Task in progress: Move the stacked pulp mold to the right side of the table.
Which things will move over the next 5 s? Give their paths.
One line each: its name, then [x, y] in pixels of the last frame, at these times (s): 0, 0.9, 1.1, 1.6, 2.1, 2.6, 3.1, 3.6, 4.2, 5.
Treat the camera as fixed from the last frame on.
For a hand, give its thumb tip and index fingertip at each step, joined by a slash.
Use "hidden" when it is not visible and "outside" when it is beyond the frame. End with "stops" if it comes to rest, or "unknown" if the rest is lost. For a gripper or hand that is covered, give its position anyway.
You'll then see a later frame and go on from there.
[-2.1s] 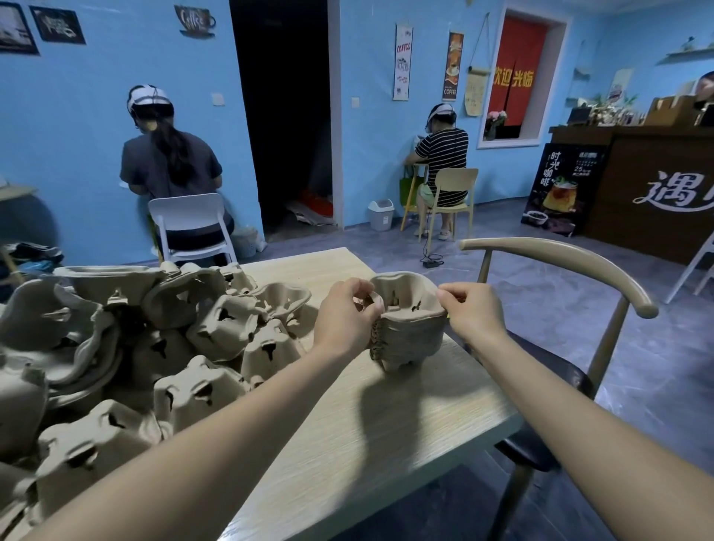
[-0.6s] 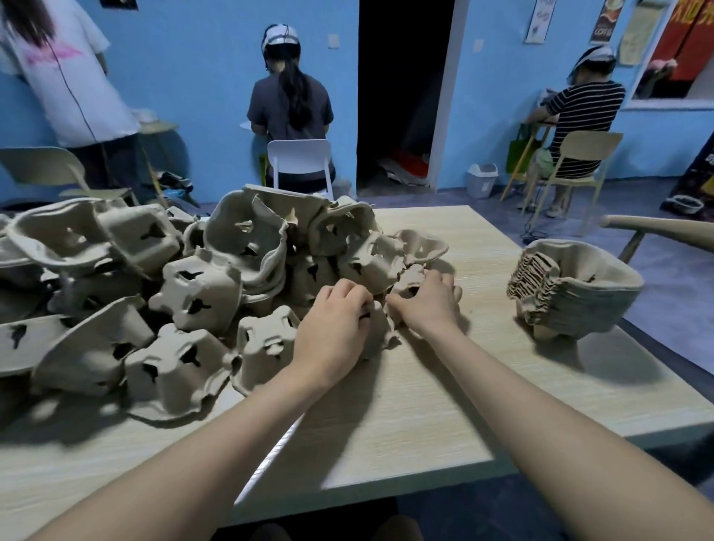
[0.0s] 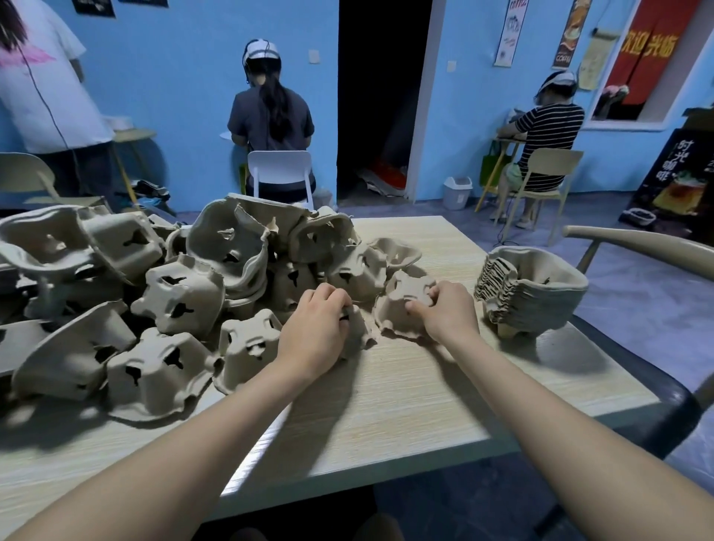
pulp cup holder: [404, 303] [392, 265] [389, 263] [423, 248] [519, 226] [547, 259] [535, 268] stops
pulp cup holder: [353, 329] [353, 329] [353, 329] [353, 329] [353, 329] [353, 329] [353, 329] [353, 329] [348, 328] [384, 354]
left hand: [343, 312]/[348, 298] [370, 257]/[367, 252] [369, 247]/[374, 244] [438, 273]/[433, 261] [486, 227]/[477, 231] [523, 261]/[512, 257] [511, 262]/[501, 247] [401, 312]/[400, 292] [345, 324]/[325, 287] [367, 356]/[374, 309]
right hand: [406, 299]/[424, 297] [412, 300]/[415, 290] [428, 268]/[430, 272] [459, 265]/[463, 268] [558, 234]/[557, 242] [607, 265]/[588, 273] [582, 266]/[567, 271] [474, 300]/[470, 287] [398, 333]/[403, 318] [405, 320]/[403, 346]

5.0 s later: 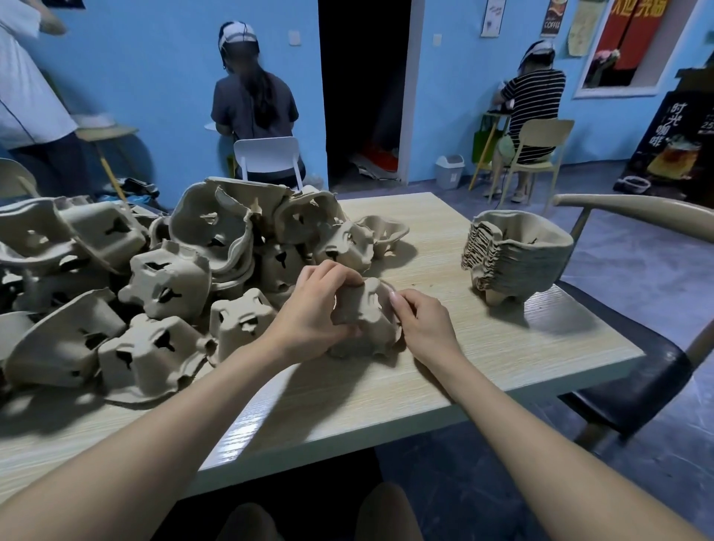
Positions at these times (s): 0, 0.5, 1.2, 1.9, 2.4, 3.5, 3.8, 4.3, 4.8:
pulp cup holder: [364, 318] [374, 284] [370, 247] [425, 208] [507, 196] [522, 229] [517, 231] [526, 230] [526, 230]
left hand: [356, 329]/[360, 282] [360, 272]/[355, 256] [336, 214]/[341, 227] [417, 218]/[404, 220] [471, 192]/[473, 202] [500, 220]/[498, 207] [498, 219]/[496, 212] [411, 261]/[406, 241] [380, 301]/[370, 282]
right hand: [393, 292]/[392, 318] [399, 269]/[399, 270] [413, 236]/[412, 238] [447, 218]/[450, 218] [543, 202]/[548, 201] [570, 224]/[558, 238] [567, 226]/[555, 236] [473, 218]/[465, 204] [406, 266]/[406, 258]

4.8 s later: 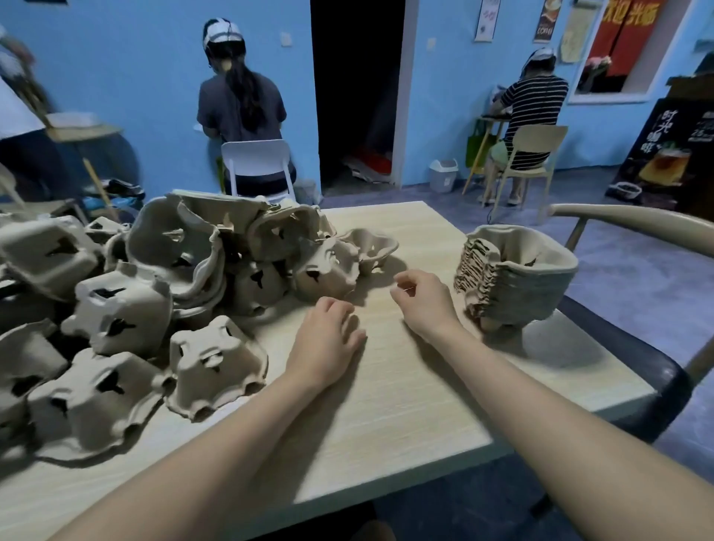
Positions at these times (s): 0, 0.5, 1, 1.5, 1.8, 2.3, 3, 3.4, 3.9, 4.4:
pulp cup holder: [326, 269] [323, 269] [356, 272] [359, 280] [349, 274] [346, 257] [493, 201] [540, 212] [536, 244] [521, 249]
left hand: [364, 327]/[354, 305] [364, 324]/[353, 309] [361, 322]/[353, 306] [358, 271]/[351, 271] [351, 244]/[343, 269] [306, 252]/[321, 270] [453, 209]/[448, 211] [507, 221]/[501, 223] [501, 240]/[490, 233] [451, 253]/[443, 241]
right hand: [393, 288]/[393, 278] [348, 280]/[346, 281] [381, 274]/[382, 280] [384, 278]/[381, 284] [362, 280]/[355, 276] [393, 235]/[401, 223] [533, 193]/[530, 191] [586, 211]/[580, 202] [582, 239]/[563, 240] [535, 232]/[523, 220]

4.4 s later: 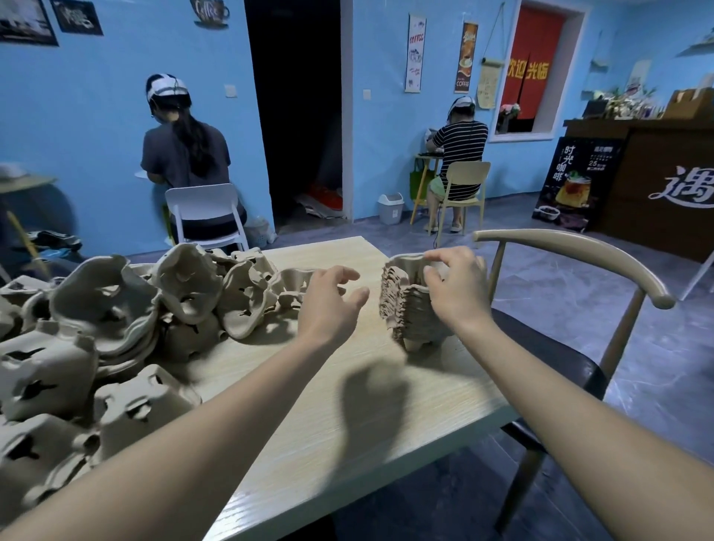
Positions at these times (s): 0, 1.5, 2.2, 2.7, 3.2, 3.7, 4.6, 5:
pulp cup holder: [295, 287] [301, 292] [298, 337] [282, 294] [378, 241] [436, 243] [424, 271] [434, 271]
left hand: [366, 285]/[360, 275] [294, 355]/[282, 341] [288, 330]/[288, 351] [258, 303]/[256, 323] [347, 248]/[339, 240] [414, 258]/[404, 257] [412, 278]/[394, 259] [308, 316]/[301, 296]
right hand: [432, 262]/[424, 252] [324, 297]/[312, 296] [305, 351]/[302, 350] [317, 288]/[315, 276] [423, 238]/[422, 232] [478, 243]/[476, 238] [448, 265]/[449, 277] [354, 281]/[349, 270]

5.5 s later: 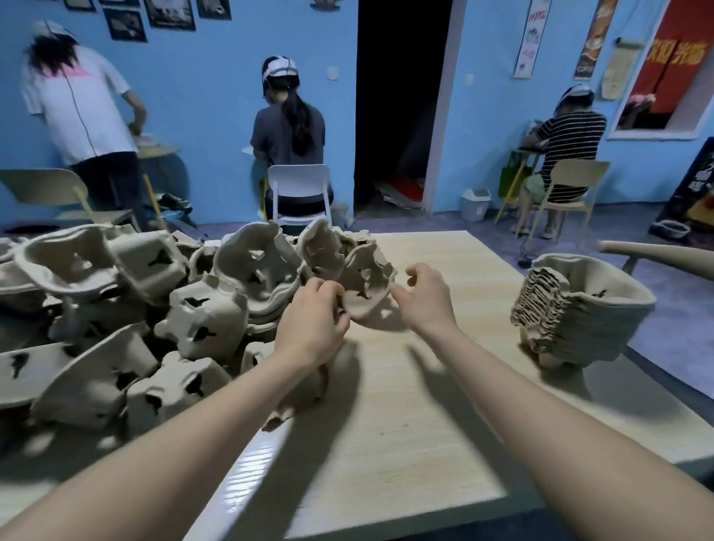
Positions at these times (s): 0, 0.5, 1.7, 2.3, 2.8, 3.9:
pulp cup holder: [366, 279] [376, 291] [457, 249] [581, 235] [592, 268] [599, 278]
left hand: [345, 310]/[341, 290] [343, 317]/[340, 298] [420, 239]/[425, 247] [548, 245]/[540, 232] [559, 271]/[547, 254] [398, 334]/[393, 306]
right hand: [394, 282]/[406, 269] [411, 284]/[410, 287] [493, 253]/[498, 245] [638, 235]/[627, 228] [660, 263]/[645, 253] [478, 317]/[477, 303]

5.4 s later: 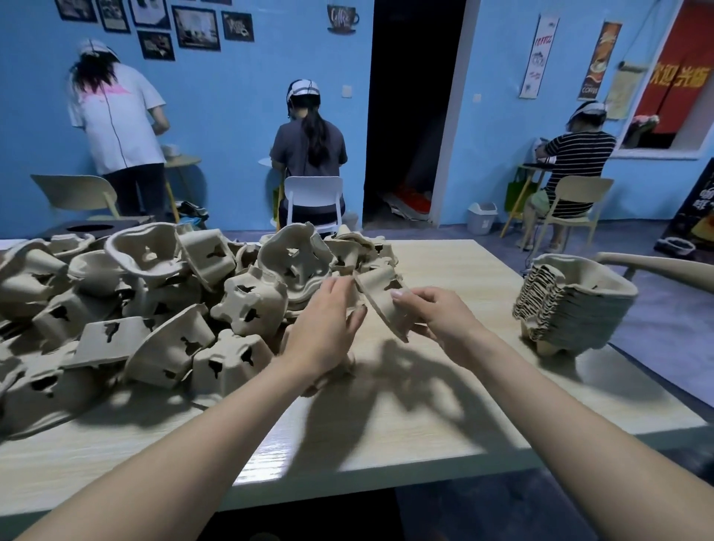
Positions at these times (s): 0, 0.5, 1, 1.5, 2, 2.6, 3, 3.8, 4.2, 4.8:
pulp cup holder: [382, 299] [421, 307] [494, 278] [572, 246] [592, 256] [582, 274] stops
pulp cup holder: [317, 341] [317, 341] [317, 341] [317, 341] [317, 341] [317, 341] [317, 341] [321, 352] [327, 352] [334, 338]
left hand: [364, 302]/[357, 274] [392, 276]/[402, 273] [465, 263]/[445, 250] [537, 244]/[533, 246] [576, 255]/[551, 238] [566, 266]/[555, 259] [499, 294]/[487, 277] [318, 376]/[312, 338] [313, 370]/[307, 334] [311, 344]/[308, 341]
right hand: [389, 293]/[389, 305] [438, 282]/[434, 281] [527, 260]/[524, 261] [613, 240]/[607, 226] [640, 260]/[634, 251] [624, 266]/[610, 265] [560, 276]/[551, 265] [348, 358]/[358, 336] [330, 350]/[340, 329] [355, 335]/[360, 332]

